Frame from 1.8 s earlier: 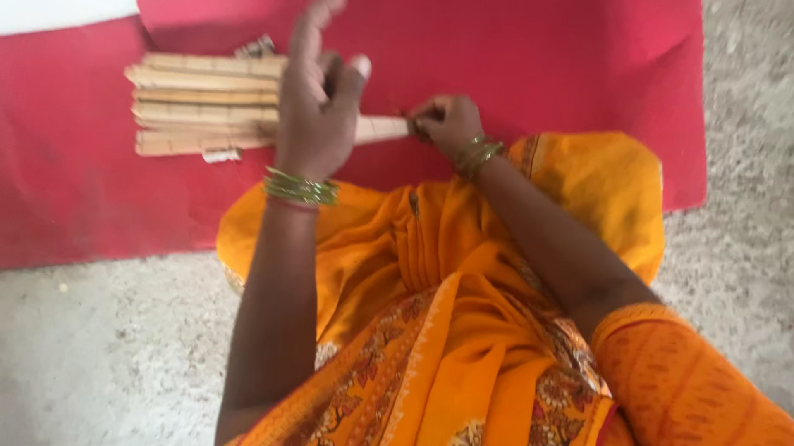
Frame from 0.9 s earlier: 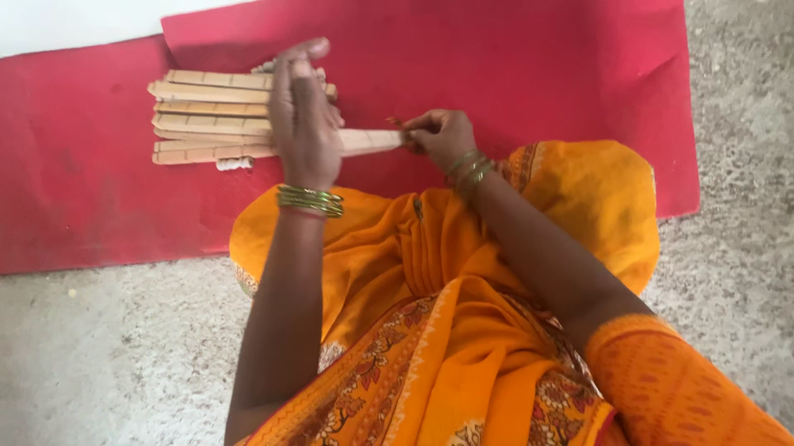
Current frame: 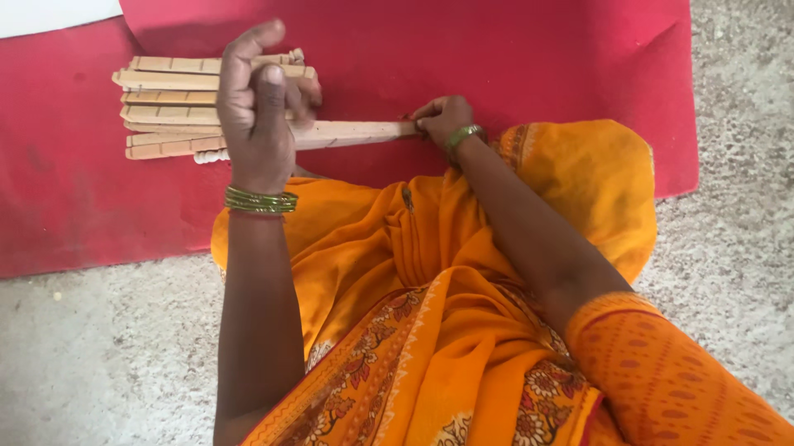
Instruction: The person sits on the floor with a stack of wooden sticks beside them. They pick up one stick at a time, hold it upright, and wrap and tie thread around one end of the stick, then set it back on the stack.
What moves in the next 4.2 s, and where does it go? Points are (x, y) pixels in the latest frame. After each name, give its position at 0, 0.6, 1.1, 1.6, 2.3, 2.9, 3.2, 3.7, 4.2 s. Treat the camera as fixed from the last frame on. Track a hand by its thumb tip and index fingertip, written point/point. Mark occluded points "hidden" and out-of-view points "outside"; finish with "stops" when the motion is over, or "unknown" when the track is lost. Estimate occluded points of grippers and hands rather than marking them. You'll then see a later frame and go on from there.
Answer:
long notched wooden stick: (341, 133) (345, 129) (322, 126) (324, 134) (338, 143) (330, 136) (334, 136) (332, 141) (342, 156)
small frayed red-orange cloth strip: (417, 124) (421, 128) (338, 120) (423, 116) (413, 134) (359, 139) (428, 136) (421, 122) (416, 144)
left hand: (274, 68)/(278, 38) (293, 57)/(237, 1) (282, 54)/(244, 3) (181, 87)/(190, 89) (256, 76)/(259, 43) (279, 67)/(239, 17) (247, 72)/(233, 44) (215, 83)/(214, 59) (272, 118)/(277, 86)
right hand: (420, 121)/(414, 117) (418, 122)/(412, 119) (337, 110)/(334, 104) (428, 109)/(427, 103) (413, 129)/(409, 126) (362, 130)/(361, 132) (425, 129)/(430, 137) (424, 108)/(422, 104) (417, 144)/(409, 138)

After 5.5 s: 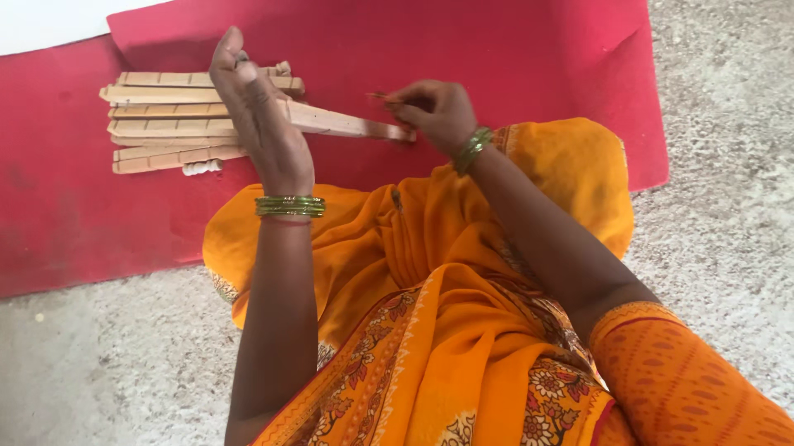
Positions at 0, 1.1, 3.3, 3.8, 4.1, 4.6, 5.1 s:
long notched wooden stick: (335, 123) (333, 126) hidden hidden hidden (342, 113) (332, 152)
small frayed red-orange cloth strip: (395, 109) (406, 114) (384, 53) (406, 128) (425, 126) (422, 139) (350, 143)
right hand: (396, 106)/(391, 98) (404, 109)/(401, 107) (386, 71)/(389, 78) (413, 129)/(417, 131) (430, 128)/(424, 126) (424, 138)/(425, 134) (350, 142)/(334, 136)

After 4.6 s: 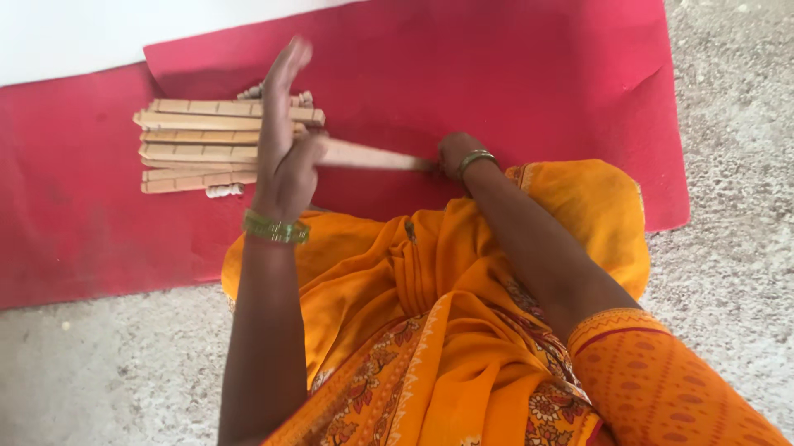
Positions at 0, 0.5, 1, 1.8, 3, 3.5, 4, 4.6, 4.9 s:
long notched wooden stick: (360, 156) (349, 191) (374, 171) (359, 170) (352, 148) (372, 78) (359, 108) (396, 87) (413, 86)
small frayed red-orange cloth strip: (438, 166) (366, 180) (403, 154) hidden hidden hidden (432, 128) hidden hidden
left hand: (315, 138)/(294, 51) (319, 157)/(302, 108) (354, 126)/(323, 55) (318, 124)/(297, 57) (273, 99)/(252, 42) (388, 158)/(410, 138) (373, 172)/(407, 188) (405, 168)/(427, 146) (415, 178)/(438, 162)
right hand: (439, 165)/(441, 160) (367, 179)/(351, 173) (411, 149)/(389, 158) (370, 175)/(363, 154) (395, 166)/(404, 147) (385, 134)/(392, 136) (430, 132)/(418, 119) (394, 161)/(382, 113) (395, 152)/(385, 96)

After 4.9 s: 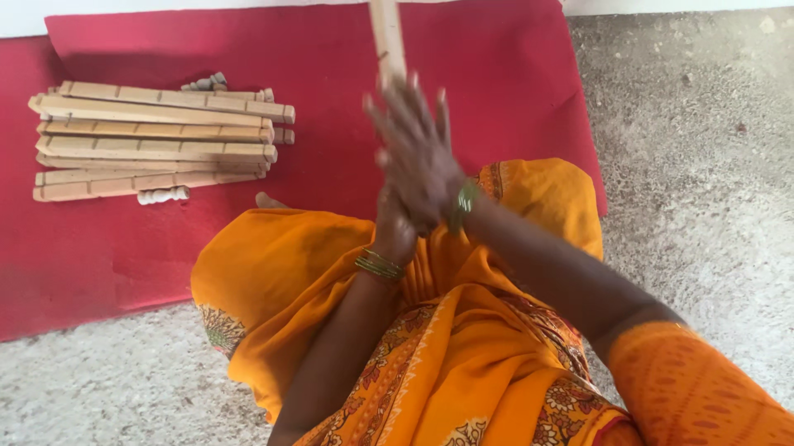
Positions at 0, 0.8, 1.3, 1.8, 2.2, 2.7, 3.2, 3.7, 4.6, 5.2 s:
long notched wooden stick: (396, 87) (415, 87) (413, 85) (431, 97) (433, 91) (412, 84) (408, 92) (376, 90) (403, 94) (420, 103)
small frayed red-orange cloth strip: hidden hidden hidden outside outside (453, 123) (412, 155) (379, 179) (398, 195) outside
left hand: (398, 176)/(415, 161) (394, 175)/(424, 171) (393, 180)/(423, 170) (402, 189)/(427, 173) (413, 196)/(412, 176) (395, 188)/(407, 174) (389, 185)/(404, 164) (385, 182)/(396, 179) (374, 192)/(396, 179) (390, 198)/(405, 178)
right hand: (380, 149)/(373, 93) (387, 183)/(378, 112) (376, 187)/(373, 120) outside outside (486, 70)/(463, 93) (409, 168)/(387, 147) (430, 198)/(416, 145) (401, 198)/(395, 189) outside

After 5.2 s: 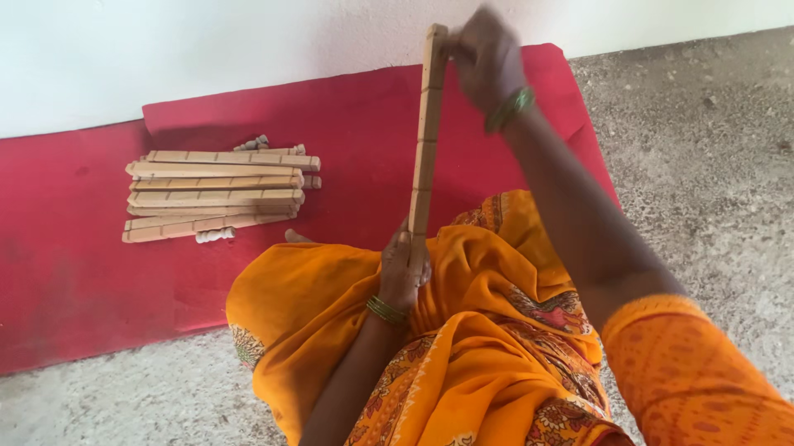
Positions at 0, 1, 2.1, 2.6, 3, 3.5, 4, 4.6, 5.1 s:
long notched wooden stick: (426, 146) (424, 141) (449, 146) (447, 144) (434, 139) (440, 147) (428, 145) (435, 143) (430, 148)
small frayed red-orange cloth strip: (447, 47) (410, 251) (458, 125) (486, 64) (457, 160) (443, 143) (412, 267) (484, 92) (422, 210)
left hand: (402, 231)/(417, 213) (399, 227)/(408, 204) (404, 235)/(415, 210) (406, 235)/(417, 213) (413, 239)/(415, 220) (401, 239)/(418, 217) (397, 237)/(414, 219) (416, 244)/(418, 228) (400, 237)/(412, 213)
right hand: (451, 41)/(437, 55) (414, 264)/(405, 265) (463, 133)/(456, 142) (494, 67)/(480, 79) (500, 154)/(475, 164) (460, 147)/(448, 147) (419, 268)/(416, 271) (491, 70)/(499, 84) (419, 209)/(412, 201)

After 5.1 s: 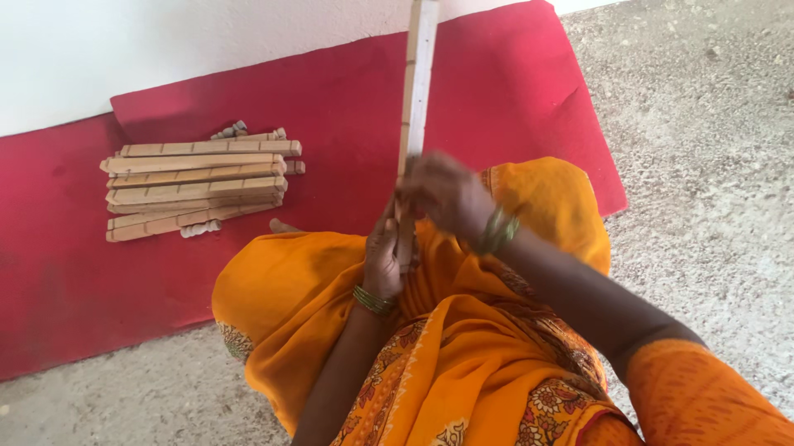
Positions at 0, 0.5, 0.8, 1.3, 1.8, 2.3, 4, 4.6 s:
long notched wooden stick: (413, 124) (423, 122) (408, 123) (405, 123) (416, 126) (373, 124) (409, 121) (386, 129)
small frayed red-orange cloth strip: (407, 192) (441, 21) (407, 166) (435, 17) (403, 152) (487, 109) (404, 128) (396, 153)
left hand: (388, 220)/(400, 193) (393, 222)/(406, 198) (383, 219)/(398, 195) (380, 220)/(397, 196) (385, 221)/(402, 201) (385, 214)/(387, 196) (390, 220)/(404, 192) (405, 216)/(397, 187)
right hand: (403, 191)/(396, 183) (455, 15)/(440, 27) (406, 166)/(401, 174) (441, 5)/(429, 17) (412, 124)/(420, 123) (484, 83)/(493, 68) (413, 124)/(414, 132) (406, 125)/(410, 111)

